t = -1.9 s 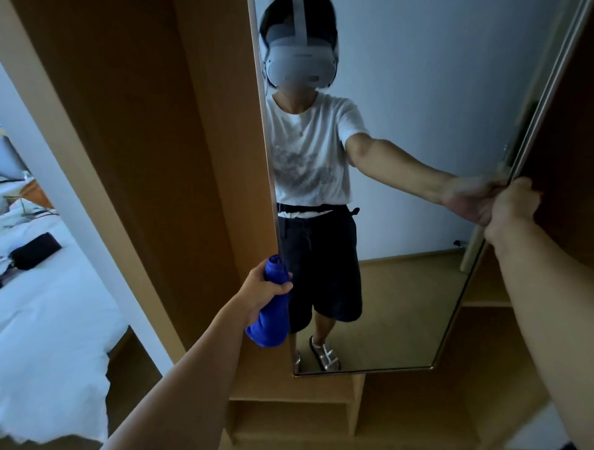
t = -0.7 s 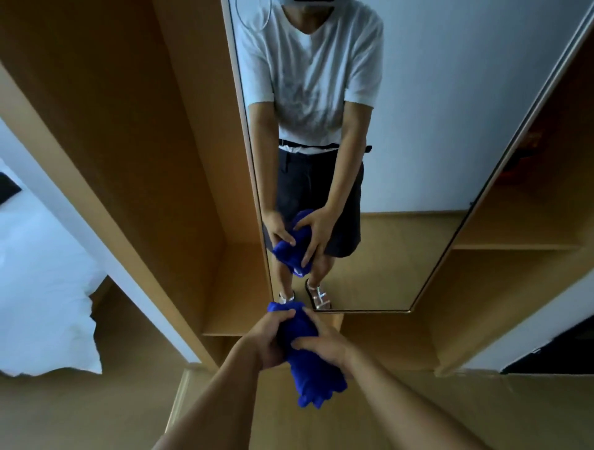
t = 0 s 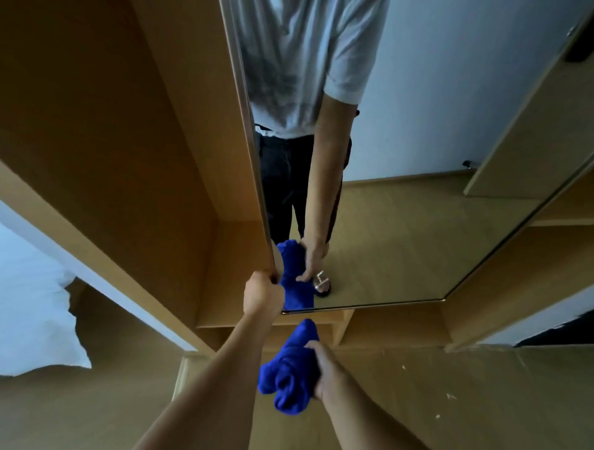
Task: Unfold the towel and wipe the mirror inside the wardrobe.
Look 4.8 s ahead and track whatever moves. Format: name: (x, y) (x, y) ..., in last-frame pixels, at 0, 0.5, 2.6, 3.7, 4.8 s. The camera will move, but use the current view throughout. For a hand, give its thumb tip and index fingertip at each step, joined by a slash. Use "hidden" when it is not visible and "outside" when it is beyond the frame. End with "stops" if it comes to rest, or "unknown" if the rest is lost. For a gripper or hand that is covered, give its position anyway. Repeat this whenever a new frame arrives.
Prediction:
blue towel: (291, 369) (322, 329) (569, 227) hidden hidden
full-length framed mirror: (408, 46) (411, 63) outside outside outside
left hand: (268, 289)/(278, 282) (270, 283)/(271, 271) (267, 241)/(277, 218) outside unknown
right hand: (298, 347)/(287, 356) (343, 320)/(327, 305) (586, 211)/(555, 198) unknown

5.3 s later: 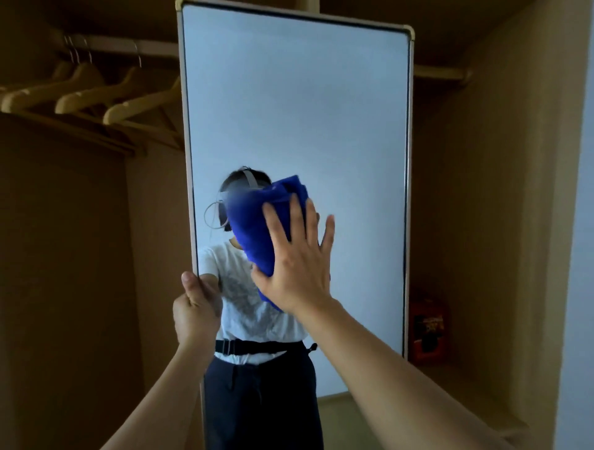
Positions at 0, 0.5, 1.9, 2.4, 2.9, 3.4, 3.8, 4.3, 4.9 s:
blue towel: (266, 227) (252, 168) hidden hidden hidden hidden (212, 190) (218, 219) (236, 260)
full-length framed mirror: (302, 269) (306, 271) hidden hidden hidden hidden (307, 259) (302, 261) (305, 258)
right hand: (256, 262)/(270, 204) (245, 208)/(239, 152) unknown

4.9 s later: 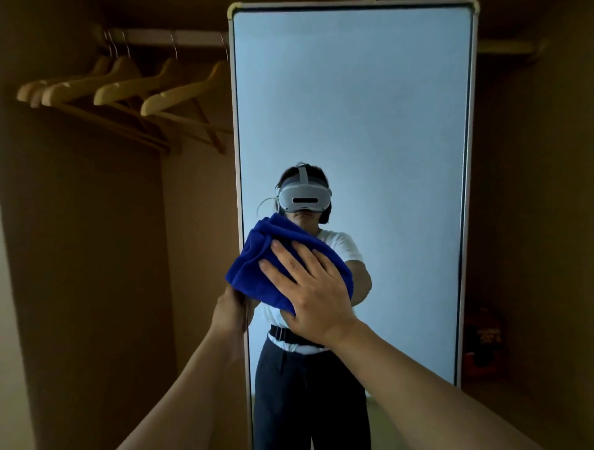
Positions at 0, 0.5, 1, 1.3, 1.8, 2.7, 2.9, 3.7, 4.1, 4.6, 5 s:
blue towel: (278, 262) (277, 282) (277, 253) (279, 341) (305, 396) (351, 378) (354, 408) (292, 433) outside outside outside
full-length framed mirror: (353, 260) (351, 251) (352, 247) (351, 247) (349, 244) (345, 263) (347, 265) (348, 284) (339, 345) (347, 369) (349, 351)
left hand: (241, 276)/(256, 270) (240, 281)/(258, 283) (238, 371)/(258, 379) (245, 366)/(256, 362) (238, 352)/(263, 367) (238, 358)/(255, 369) (228, 391)/(245, 401) (229, 409)/(248, 416) (243, 405)/(262, 419) (244, 402)/(258, 422) (241, 406)/(254, 413)
right hand: (280, 294)/(265, 256) (283, 312)/(257, 284) (280, 288)/(260, 251) (279, 375)/(257, 345) (314, 416)/(286, 403) (351, 404)/(331, 378) (358, 432)/(332, 410) outside/(266, 439) outside outside outside

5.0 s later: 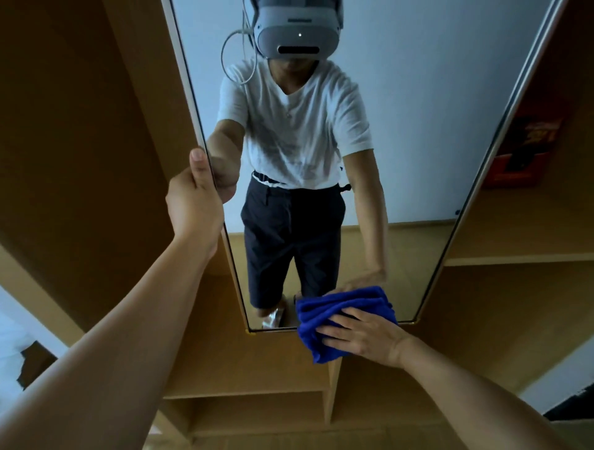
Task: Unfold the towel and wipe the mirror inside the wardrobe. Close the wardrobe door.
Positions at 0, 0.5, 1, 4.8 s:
blue towel: (342, 320) (358, 212) (328, 207) (199, 377)
full-length framed mirror: (353, 84) (355, 31) outside outside
left hand: (190, 144)/(219, 168) (191, 152)/(214, 165) (214, 175)/(226, 173) (161, 308)/(199, 342)
right hand: (353, 337)/(320, 330) (357, 232)/(329, 211) (326, 218)/(335, 164) (584, 49)/(531, 86)

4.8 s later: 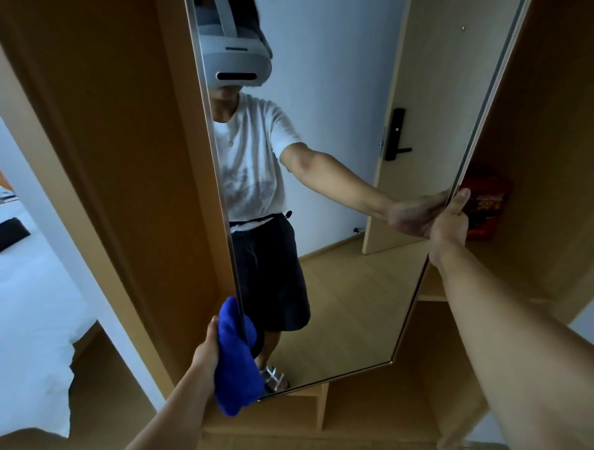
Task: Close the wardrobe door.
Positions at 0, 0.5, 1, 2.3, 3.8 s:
blue towel: (235, 360) (283, 376) (340, 394) (468, 289) (459, 376)
full-length framed mirror: (343, 135) (339, 134) (334, 134) (348, 134) (360, 118)

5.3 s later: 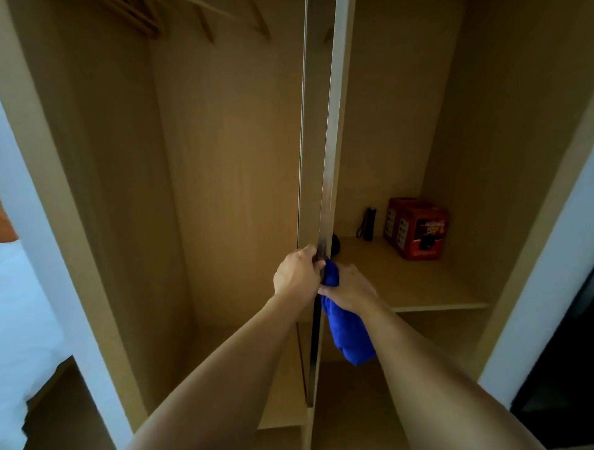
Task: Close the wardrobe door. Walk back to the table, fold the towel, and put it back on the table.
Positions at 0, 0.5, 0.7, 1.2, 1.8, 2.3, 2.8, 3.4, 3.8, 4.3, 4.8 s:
blue towel: (346, 320) (335, 309) (337, 311) (324, 305) (319, 298) (306, 316) (246, 353) outside outside hidden hidden
full-length framed mirror: (317, 158) (313, 154) (311, 153) (308, 151) (305, 155) (300, 167) (304, 195) (304, 195) hidden hidden hidden
left hand: (315, 257)/(313, 264) (309, 243)/(309, 248) (308, 238)/(308, 243) (306, 232)/(304, 237) (305, 227)/(300, 233) (273, 277)/(270, 282) (222, 325)/(232, 334) outside outside unknown
right hand: (315, 286)/(321, 276) (310, 270)/(333, 270) (317, 281)/(332, 273) (299, 275)/(308, 270) (295, 265)/(305, 261) (287, 289)/(296, 276) (220, 348)/(236, 296) outside outside unknown

